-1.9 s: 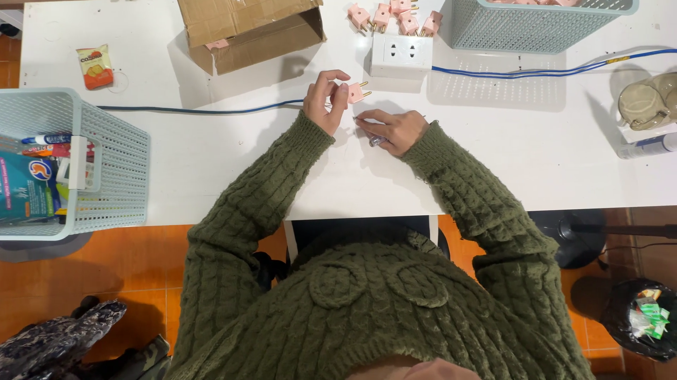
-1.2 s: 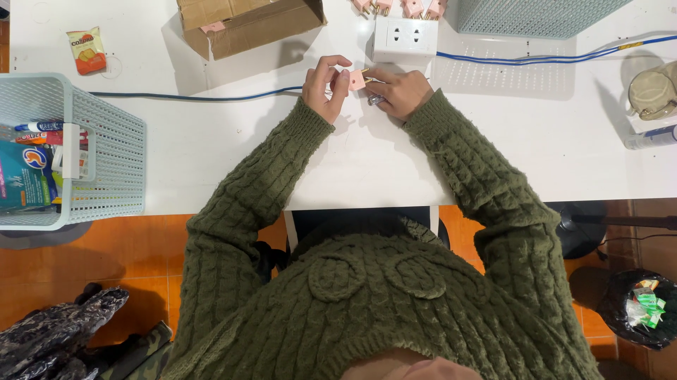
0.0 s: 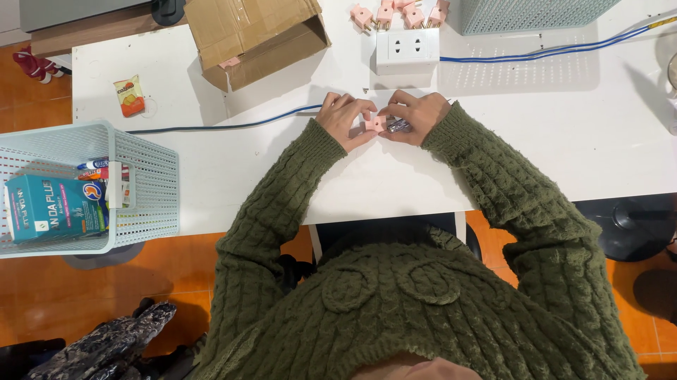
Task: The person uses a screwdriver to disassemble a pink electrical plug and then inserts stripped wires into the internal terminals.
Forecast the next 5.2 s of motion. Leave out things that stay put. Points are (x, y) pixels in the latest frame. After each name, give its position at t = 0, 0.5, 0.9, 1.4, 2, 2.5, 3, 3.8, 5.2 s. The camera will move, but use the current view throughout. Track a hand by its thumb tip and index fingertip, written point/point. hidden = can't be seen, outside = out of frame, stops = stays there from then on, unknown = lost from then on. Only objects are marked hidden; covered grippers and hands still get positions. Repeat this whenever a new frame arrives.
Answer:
pink plug cover: (376, 123) (375, 124) (379, 120) (397, 94) stops
clear-handled screwdriver: (398, 126) (397, 126) (400, 120) (416, 97) (409, 87) (417, 74) (397, 94) (392, 98) hidden
left hand: (374, 133)/(374, 111) (376, 134)/(377, 111) (373, 135)/(375, 103) (381, 132)/(379, 109) (383, 126)/(377, 121) stops
right hand: (380, 135)/(381, 116) (380, 136)/(378, 116) (381, 129)/(380, 111) (395, 100)/(395, 83) (407, 90)/(398, 80) (412, 79)/(408, 77) (396, 95)/(393, 91) (396, 107)/(385, 83) (385, 115)/(376, 101)

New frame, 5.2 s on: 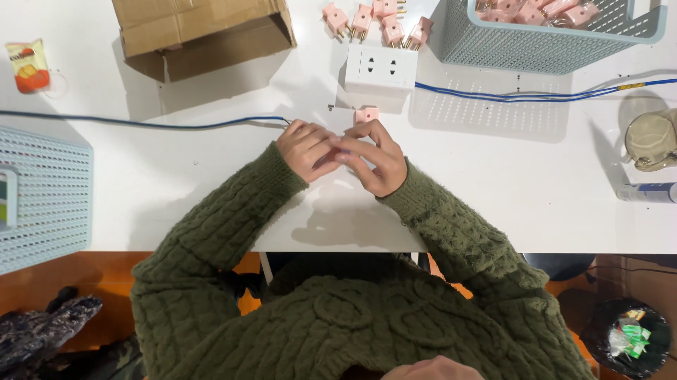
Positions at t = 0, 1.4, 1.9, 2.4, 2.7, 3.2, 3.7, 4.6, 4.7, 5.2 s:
clear-handled screwdriver: hidden (340, 173) (347, 158) (379, 130) (389, 114) (388, 111) (383, 104) (384, 113) (384, 114) (384, 120)
blue cable with stripped ends: (164, 126) (164, 126) (164, 126) (164, 126) (164, 126) (164, 126) (164, 130) (172, 136) (174, 137) (187, 147)
left hand: (345, 156)/(338, 146) (346, 155)/(339, 144) (353, 150)/(346, 137) (349, 143)/(342, 134) (318, 112)/(311, 108) (298, 105)/(293, 99) (276, 115)/(266, 118) (296, 114)/(291, 124) (304, 119)/(296, 127) (328, 141)/(318, 146)
right hand: (344, 154)/(335, 138) (341, 160)/(334, 138) (344, 145)/(342, 126) (384, 116)/(396, 99) (404, 100)/(427, 81) (390, 106)/(385, 94) (388, 101)/(385, 97) (352, 120)/(351, 111) (350, 130)/(348, 118) (341, 143)/(339, 136)

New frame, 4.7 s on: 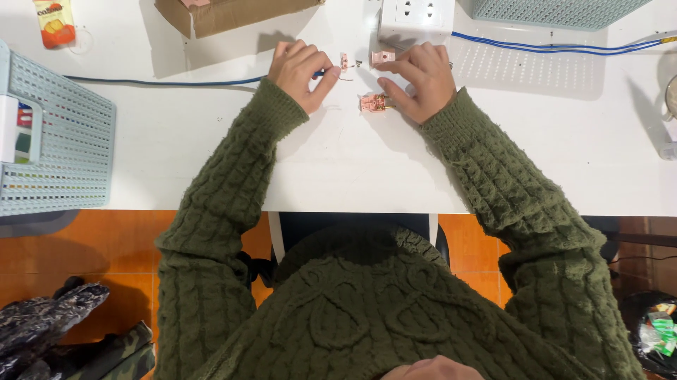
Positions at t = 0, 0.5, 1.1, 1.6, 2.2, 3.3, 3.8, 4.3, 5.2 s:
blue cable with stripped ends: (201, 83) (219, 88) (228, 88) (225, 87) (225, 89) (229, 92) (231, 94) (238, 93) (236, 89)
left hand: (335, 67)/(325, 79) (361, 87)/(349, 95) (354, 82)/(351, 91) (352, 80)/(346, 89) (354, 79)/(347, 91) (354, 75)/(353, 89) (355, 77)/(351, 92) (354, 79)/(351, 91) (371, 106)/(357, 95)
right hand: (382, 78)/(379, 68) (373, 91)/(371, 86) (376, 85)/(374, 79) (370, 100)/(375, 86) (373, 91)/(382, 94) (377, 86)/(379, 96) (371, 91)/(373, 98) (388, 89)/(393, 83) (387, 92)/(389, 90)

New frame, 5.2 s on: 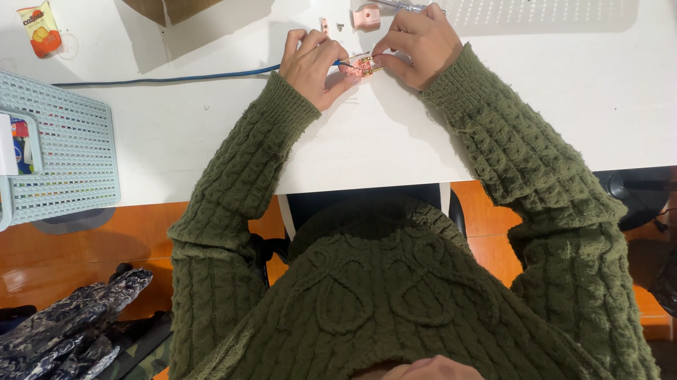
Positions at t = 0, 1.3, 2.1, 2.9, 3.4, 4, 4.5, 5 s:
brass plug pin: (372, 58) (352, 54) (350, 59) (353, 53) (369, 37) (372, 35) (369, 42) (366, 43)
left hand: (356, 74)/(340, 64) (327, 65)/(338, 64) (335, 65)/(342, 64) (329, 60)/(340, 57) (359, 78)/(343, 55) (354, 72)/(337, 57) (334, 50)/(330, 63) (338, 52)/(330, 63)
right hand: (373, 56)/(376, 54) (367, 55)/(359, 56) (358, 57)/(354, 54) (357, 53)/(356, 50) (368, 38)/(372, 37) (370, 35)/(371, 31) (365, 41)/(369, 37) (364, 42)/(369, 40)

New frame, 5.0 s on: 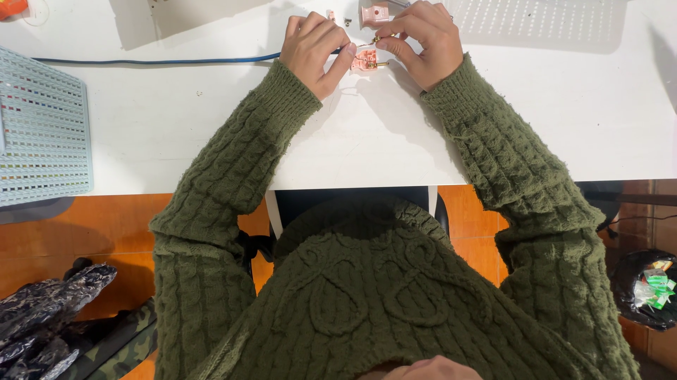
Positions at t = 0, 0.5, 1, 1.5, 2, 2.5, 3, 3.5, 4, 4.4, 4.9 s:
blue cable with stripped ends: (196, 61) (199, 61) (191, 61) (192, 62) (191, 62) (193, 63) (198, 63) (209, 60) (220, 56) (219, 53) (220, 45)
brass plug pin: (379, 39) (379, 40) (374, 45) (374, 48) stops
left hand: (350, 45)/(340, 56) (350, 44)/(339, 56) (351, 46)/(340, 60) (352, 48)/(342, 62) (351, 48)/(346, 63) (358, 53)/(348, 60) (363, 74)/(347, 58) (362, 72)/(351, 53) (359, 57)/(355, 61) (355, 61)/(357, 50) (359, 58)/(353, 55)
right hand: (376, 39)/(381, 37) (377, 38)/(382, 36) (372, 47)/(376, 41) (373, 47)/(375, 43) (372, 50)/(373, 45) (370, 52)/(374, 47) (368, 54)/(373, 49) (372, 51)/(375, 52) (381, 50)/(375, 48) stops

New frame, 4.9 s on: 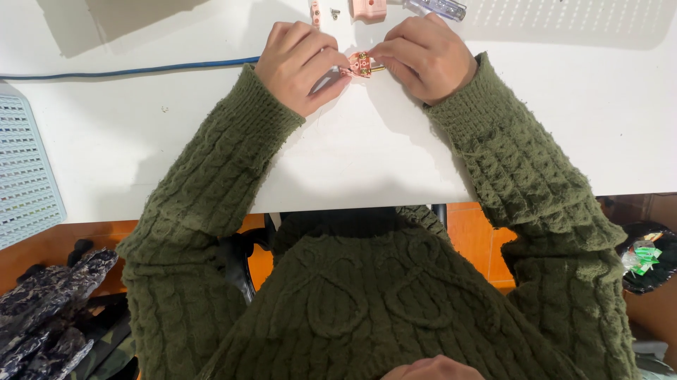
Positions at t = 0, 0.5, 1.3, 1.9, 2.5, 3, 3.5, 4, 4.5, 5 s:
clear-handled screwdriver: (428, 4) (428, 4) outside (393, 36) (383, 47) (375, 56) stops
blue cable with stripped ends: (175, 68) (166, 67) (138, 86) (141, 87) (150, 85) stops
left hand: (349, 68)/(341, 65) (349, 68)/(336, 71) (345, 75)/(329, 80) (345, 76)/(330, 81) (345, 72)/(331, 79) (345, 72)/(330, 78) (346, 75)/(340, 67) (347, 79)/(350, 63) stops
right hand: (379, 56)/(374, 53) (394, 41)/(381, 39) outside (406, 34)/outside unknown

